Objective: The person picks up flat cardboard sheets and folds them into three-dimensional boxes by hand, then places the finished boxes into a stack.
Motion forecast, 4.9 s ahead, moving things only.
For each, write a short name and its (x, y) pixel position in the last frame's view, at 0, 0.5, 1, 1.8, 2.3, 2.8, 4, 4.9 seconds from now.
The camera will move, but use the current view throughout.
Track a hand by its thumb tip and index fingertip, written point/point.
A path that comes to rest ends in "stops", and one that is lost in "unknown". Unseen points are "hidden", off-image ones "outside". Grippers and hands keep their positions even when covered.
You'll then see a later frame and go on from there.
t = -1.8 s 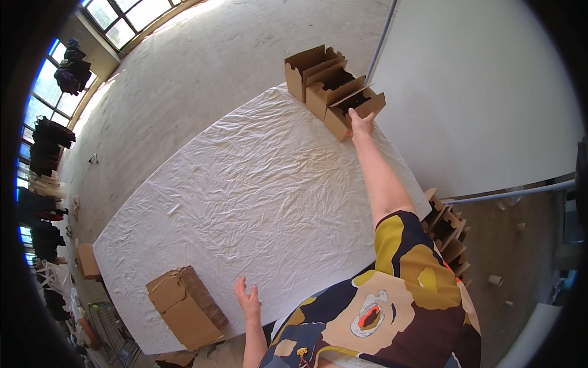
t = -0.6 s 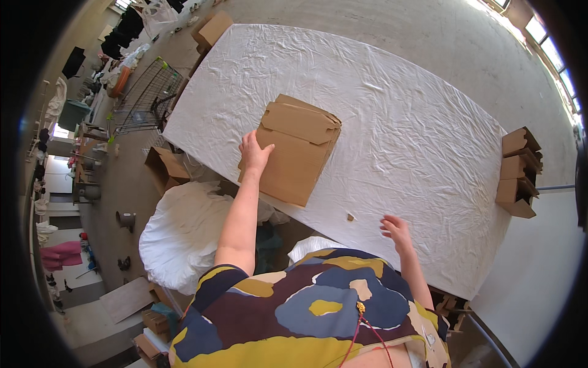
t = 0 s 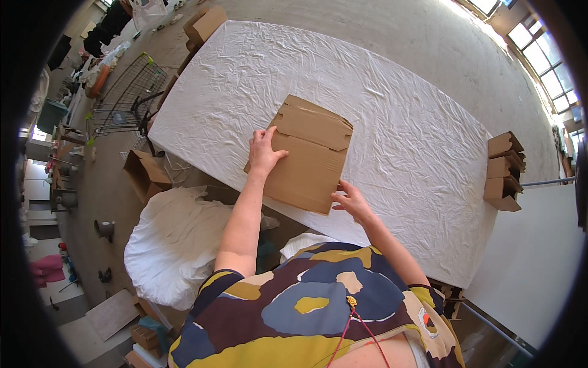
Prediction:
brown cardboard box blank: (303, 158) (317, 173) (398, 184) (409, 198) (407, 198) (411, 201) (409, 200) (417, 202)
left hand: (284, 154)/(273, 131) (293, 155)/(279, 150) (365, 172)/(363, 161) (414, 191)/(408, 183) (408, 183)/(404, 178) (394, 176)/(404, 163) (383, 174)/(390, 151) (403, 216)/(410, 203)
right hand: (332, 194)/(332, 180) (350, 188)/(348, 183) (411, 206)/(411, 189) (392, 204)/(406, 183) (407, 190)/(405, 177) (422, 199)/(420, 184) (421, 193)/(422, 191) (427, 191)/(431, 189)

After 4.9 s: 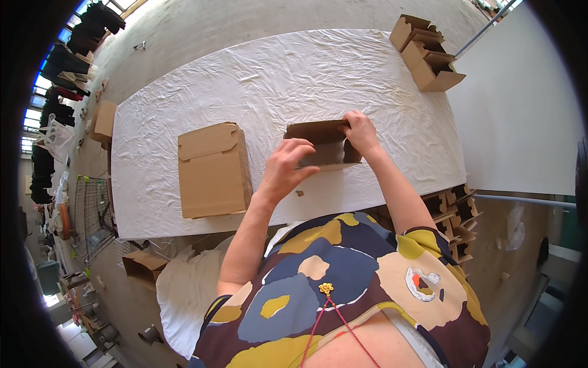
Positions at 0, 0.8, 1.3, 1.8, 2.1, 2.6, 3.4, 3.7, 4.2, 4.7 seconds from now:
brown cardboard box blank: (323, 145) (318, 149) (316, 149) (317, 136) (321, 133) (313, 126) (308, 129) (317, 137) (325, 124) (329, 138)
left hand: (316, 168)/(312, 153) (311, 160)/(312, 158) (325, 169)/(326, 158) (302, 151)/(311, 143) (340, 173)/(343, 161) (330, 166)/(330, 161) (315, 151)/(291, 124) (303, 151)/(302, 122) (312, 137)/(305, 119) (312, 139)/(311, 117)
right hand: (341, 126)/(345, 122) (332, 131)/(333, 127) (333, 128)/(333, 126) (346, 135)/(347, 135) (346, 133)/(352, 138) (336, 137)/(340, 143) (331, 136)/(335, 137) (311, 155)/(321, 166) (328, 136)/(334, 149) (353, 118)/(354, 120)

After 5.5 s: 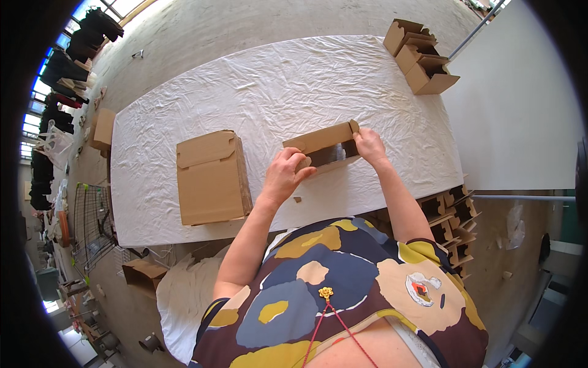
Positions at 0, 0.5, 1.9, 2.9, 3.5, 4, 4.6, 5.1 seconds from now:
brown cardboard box blank: (323, 148) (323, 151) (319, 151) (297, 148) (294, 145) (298, 147) (308, 145) (308, 146)
left hand: (313, 169)/(304, 159) (318, 170)/(312, 166) (298, 153)/(278, 130) (285, 140)/(273, 123) (308, 176)/(304, 167) (308, 173)/(279, 149) (298, 168)/(289, 142) (282, 158)/(280, 146)
right hand: (355, 133)/(357, 137) (354, 138)/(355, 141) (345, 143)/(352, 144) (322, 175)/(323, 170) (319, 168)/(319, 160) (316, 163)/(318, 147) (317, 170)/(324, 162) (314, 168)/(315, 158)

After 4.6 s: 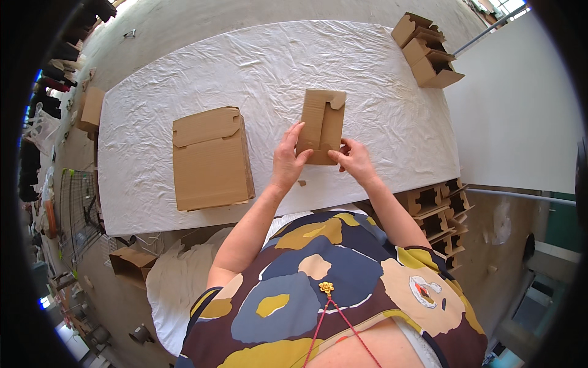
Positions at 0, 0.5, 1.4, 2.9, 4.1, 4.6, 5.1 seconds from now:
brown cardboard box blank: (321, 127) (320, 127) (321, 122) (318, 123) (317, 121) (315, 121) (339, 138)
left hand: (309, 150)/(302, 122) (292, 138)/(290, 125) (311, 153)/(305, 135) (303, 149)/(303, 146) (299, 137)/(285, 114) (298, 135)/(288, 121) (322, 159)/(322, 144)
right hand: (328, 153)/(333, 146) (326, 151)/(327, 140) (314, 150)/(305, 141) (322, 153)/(320, 145) (320, 135)/(317, 119) (305, 127)/(304, 101) (372, 102)/(364, 111)

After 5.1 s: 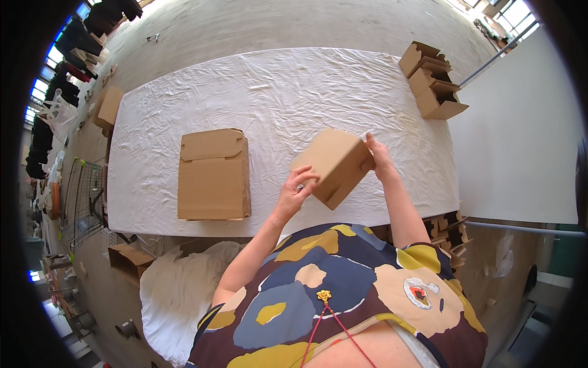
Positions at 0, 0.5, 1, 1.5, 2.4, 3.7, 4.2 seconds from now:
brown cardboard box blank: (334, 167) (312, 164) (310, 176) (304, 155) (302, 153) (300, 159) (299, 161)
left hand: (314, 187)/(316, 172) (274, 163)/(267, 148) (293, 174)/(281, 159) (293, 166)/(279, 152) (312, 190)/(307, 186) (295, 192)/(296, 185) (294, 179)/(290, 179)
right hand: (368, 133)/(361, 141) (350, 165)/(348, 150) (335, 159)/(323, 162) (317, 168)/(321, 150) (321, 161)/(318, 140) (329, 150)/(336, 137) (328, 148)/(331, 152)

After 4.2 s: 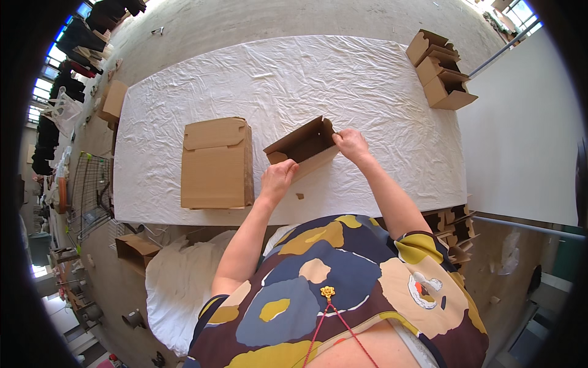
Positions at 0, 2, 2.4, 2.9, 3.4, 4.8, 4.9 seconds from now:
brown cardboard box blank: (303, 149) (297, 155) (297, 154) (297, 157) (317, 154) (312, 158) (312, 159)
left hand: (297, 167)/(294, 167) (319, 184)/(309, 178) (320, 182)/(315, 178) (306, 177)/(275, 153) (303, 162)/(298, 143) (291, 178)/(291, 149) (288, 179)/(289, 148)
right hand: (333, 136)/(336, 140) (325, 157)/(329, 159) (325, 155)/(330, 160) (324, 159)/(327, 160) (315, 179)/(319, 180) (326, 159)/(332, 148) (326, 158)/(331, 146)

